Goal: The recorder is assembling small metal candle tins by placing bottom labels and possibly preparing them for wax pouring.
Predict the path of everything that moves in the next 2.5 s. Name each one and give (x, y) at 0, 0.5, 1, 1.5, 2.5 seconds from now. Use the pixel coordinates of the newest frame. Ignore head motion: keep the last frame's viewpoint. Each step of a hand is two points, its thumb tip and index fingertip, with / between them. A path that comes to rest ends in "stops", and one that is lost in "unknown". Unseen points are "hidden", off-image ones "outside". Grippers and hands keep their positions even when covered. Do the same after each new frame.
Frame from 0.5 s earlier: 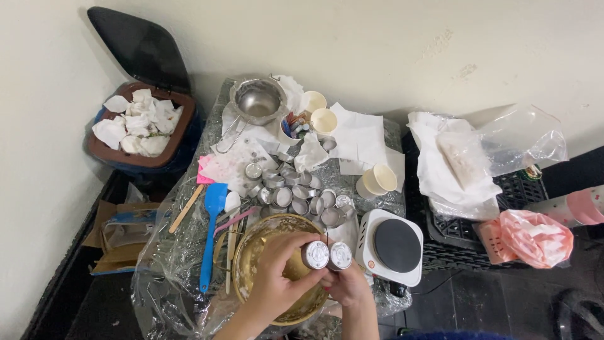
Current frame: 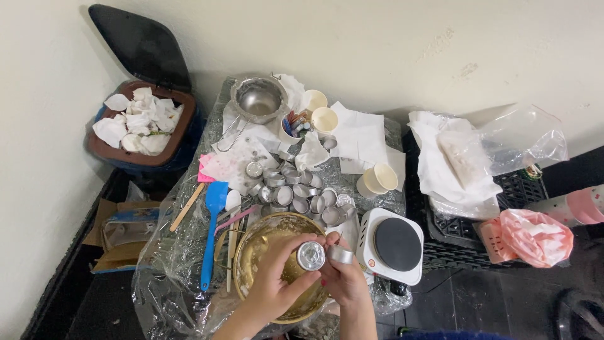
small silver candle tin: (311, 256) (314, 259) (302, 250) (292, 238) (299, 239)
small silver candle tin: (341, 254) (341, 255) (332, 235) (329, 236) (339, 252)
left hand: (319, 273)/(313, 239) (321, 276)/(314, 239) (305, 263)/(309, 237) (275, 232)/(303, 228) (297, 251)/(299, 227)
right hand: (334, 257)/(332, 244) (332, 255)/(331, 240) (326, 242)/(325, 227) (327, 240)/(322, 246) (316, 260)/(329, 249)

